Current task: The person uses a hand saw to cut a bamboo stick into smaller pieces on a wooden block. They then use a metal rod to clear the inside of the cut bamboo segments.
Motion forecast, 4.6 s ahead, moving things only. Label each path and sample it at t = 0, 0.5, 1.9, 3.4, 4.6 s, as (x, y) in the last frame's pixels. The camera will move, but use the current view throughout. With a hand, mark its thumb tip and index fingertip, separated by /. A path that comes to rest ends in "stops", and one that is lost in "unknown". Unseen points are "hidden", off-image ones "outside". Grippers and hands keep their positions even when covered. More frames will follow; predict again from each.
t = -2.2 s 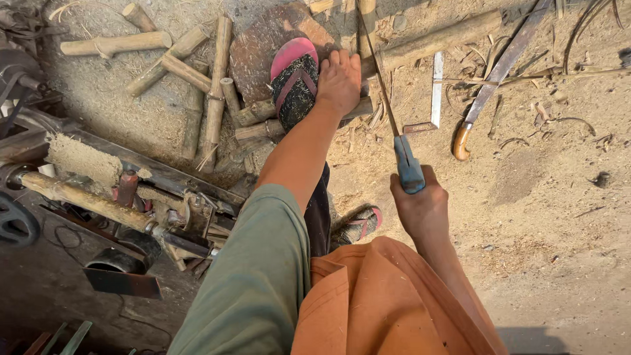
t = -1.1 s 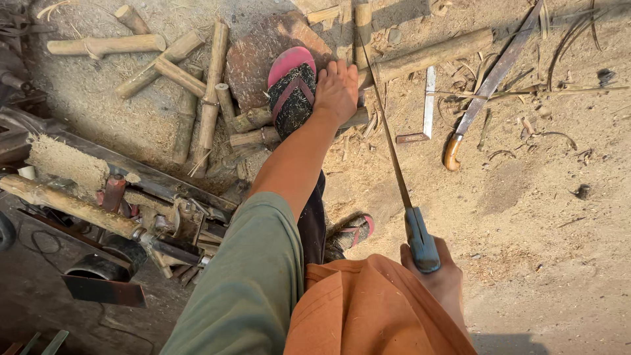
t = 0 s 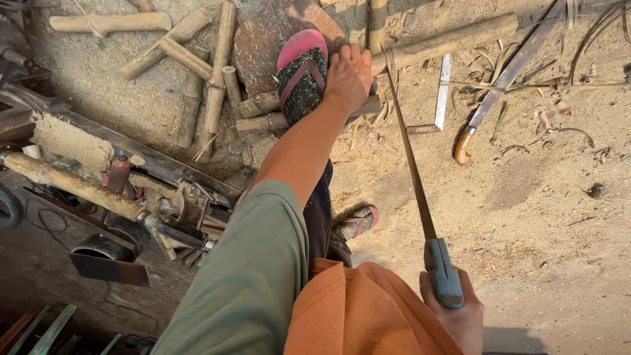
hand saw with blue handle: (422, 202) (415, 205) (401, 90) (396, 115) (390, 94)
left hand: (364, 72)/(362, 63) (365, 70)/(363, 56) (358, 59)/(360, 46) (360, 58)/(354, 41) (351, 49)/(352, 35)
right hand: (419, 262)/(435, 255) (409, 258)/(427, 248) (401, 148)/(415, 149) (394, 167)/(409, 165) (386, 138)/(397, 137)

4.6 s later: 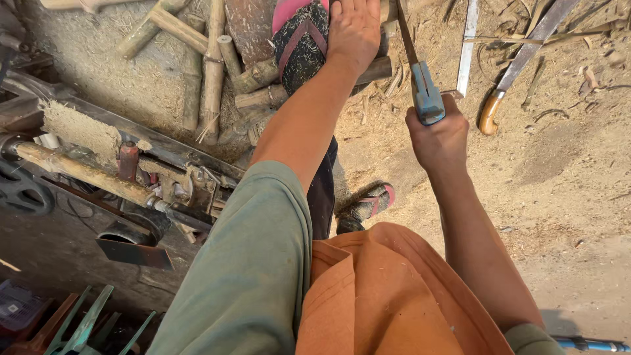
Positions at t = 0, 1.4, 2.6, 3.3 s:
hand saw with blue handle: (413, 61) (430, 154) (429, 116) (491, 172)
left hand: (372, 23)/(373, 8) (371, 18)/(365, 18) outside outside
right hand: (410, 110)/(422, 109) (423, 193)/(438, 185) (429, 178)/(442, 175) (471, 235)/(477, 233)

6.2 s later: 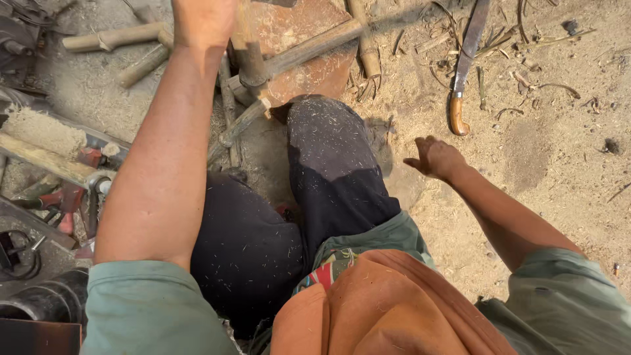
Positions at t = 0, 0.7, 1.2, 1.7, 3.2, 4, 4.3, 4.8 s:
short thick bamboo segment: hidden (419, 52) (453, 103) (349, 107) (126, 140) (17, 270) (110, 140) (183, 129)
long greenish bamboo pole: hidden hidden (173, 80) (171, 100) (171, 100) hidden hidden hidden
slim bamboo stick with node: (299, 55) (299, 55) (299, 55) (299, 55) (299, 55) (273, 56) (282, 54) hidden
right hand: (402, 171)/(415, 145) (394, 58)/(410, 43) (454, 52)/(457, 58) (339, 52)/(319, 68) (339, 73)/(358, 54) (253, 86)/(247, 55) (260, 81)/(258, 60) (394, 58)/(431, 35)

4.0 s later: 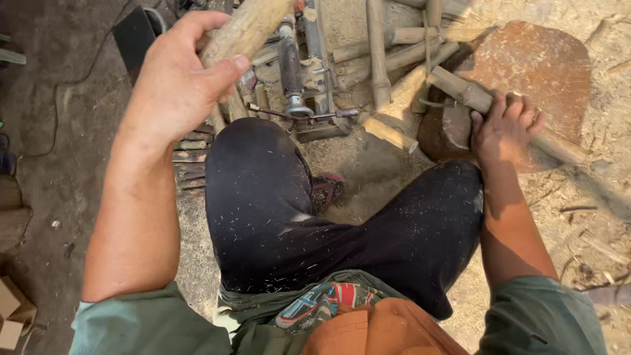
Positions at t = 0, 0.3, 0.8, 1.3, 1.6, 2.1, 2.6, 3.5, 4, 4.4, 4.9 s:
machete with wooden handle: outside outside outside outside outside (559, 138) (577, 140) (485, 108) (473, 79) (441, 57) (472, 118)
short thick bamboo segment: (245, 30) (363, 31) (405, 75) (465, 79) (470, 89) (490, 100) (489, 118) (476, 109) (486, 113) (471, 119) (476, 132)
left hand: (246, 62)/(232, 24) (328, 78)/(317, 32) (390, 82)/(386, 60) (491, 69)/(499, 35) (509, 71)/(505, 55) (526, 108)/(516, 97) (528, 131)/(513, 107) (504, 110)/(500, 96) (497, 112)/(494, 102) (499, 115)/(495, 105) (506, 125)/(500, 118)
right hand: (470, 115)/(501, 94) (478, 118)/(499, 106) (578, 233)/outside (589, 308)/(594, 333) outside (481, 207)/(482, 211) (442, 205)/(442, 210) (444, 201)/(445, 207) (453, 202)/(453, 208) (437, 198)/(436, 204) (433, 215)/(431, 220)

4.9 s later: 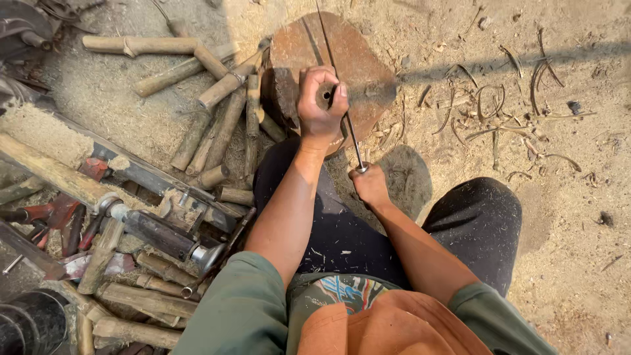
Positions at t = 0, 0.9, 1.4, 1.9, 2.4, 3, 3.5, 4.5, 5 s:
machete with wooden handle: (340, 99) (342, 86) (365, 58) (351, 57) (374, 59) (352, 68) (369, 53) (353, 84) (354, 87)
short thick bamboo segment: (328, 97) (315, 83) (320, 89) (323, 95) (325, 98) (324, 102) (322, 100) (332, 106) (321, 109)
left hand: (339, 76)/(331, 76) (324, 71)/(316, 66) (294, 61)/(309, 70) (303, 68)/(316, 78) (305, 74)/(316, 88) (299, 68)/(324, 91) (282, 68)/(319, 94) (225, 68)/(274, 92) (212, 68)/(265, 78)
right hand: (354, 165)/(357, 170) (351, 164)/(350, 168) (359, 133)/(368, 139) (360, 138)/(363, 139) (366, 138)/(369, 140) (362, 145)/(367, 149) (366, 141)/(371, 145) (359, 157)/(363, 166) (362, 161)/(365, 168)

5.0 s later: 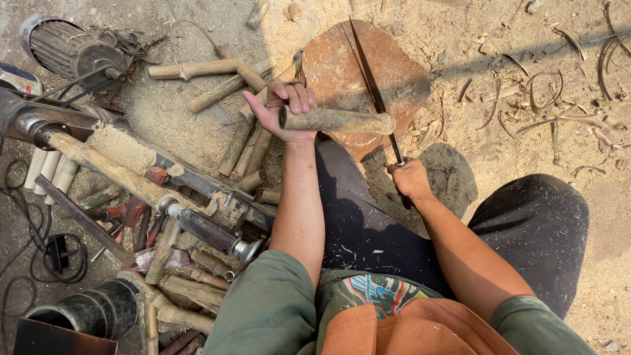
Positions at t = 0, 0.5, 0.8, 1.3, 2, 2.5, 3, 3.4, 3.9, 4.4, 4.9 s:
machete with wooden handle: (378, 99) (379, 98) (378, 101) (379, 102) (379, 100) (376, 96) (391, 76) (374, 100) (379, 85) (374, 110) (369, 94)
short thick bamboo segment: (337, 120) (337, 106) (345, 100) (355, 103) (371, 93) (345, 83) (337, 103) (337, 116) (351, 130) (349, 135) (354, 130)
left hand: (242, 96)/(283, 98) (284, 90)/(315, 81) (328, 67)/(354, 69) (334, 71)/(374, 56) (376, 103)/(381, 67) (350, 78)/(339, 60) (346, 98)/(335, 91) (358, 116)/(349, 105) (351, 148)/(347, 133) (355, 142)/(342, 129) (364, 139)/(351, 132)
right hand: (392, 169)/(396, 176) (394, 168)/(397, 174) (393, 167)/(399, 168) (392, 166)/(395, 168) (392, 165)/(396, 160) (389, 164)/(394, 162) (393, 151)/(396, 156) (388, 166)/(391, 166) (392, 165)/(397, 168) (388, 174)/(394, 175) (394, 165)/(399, 167)

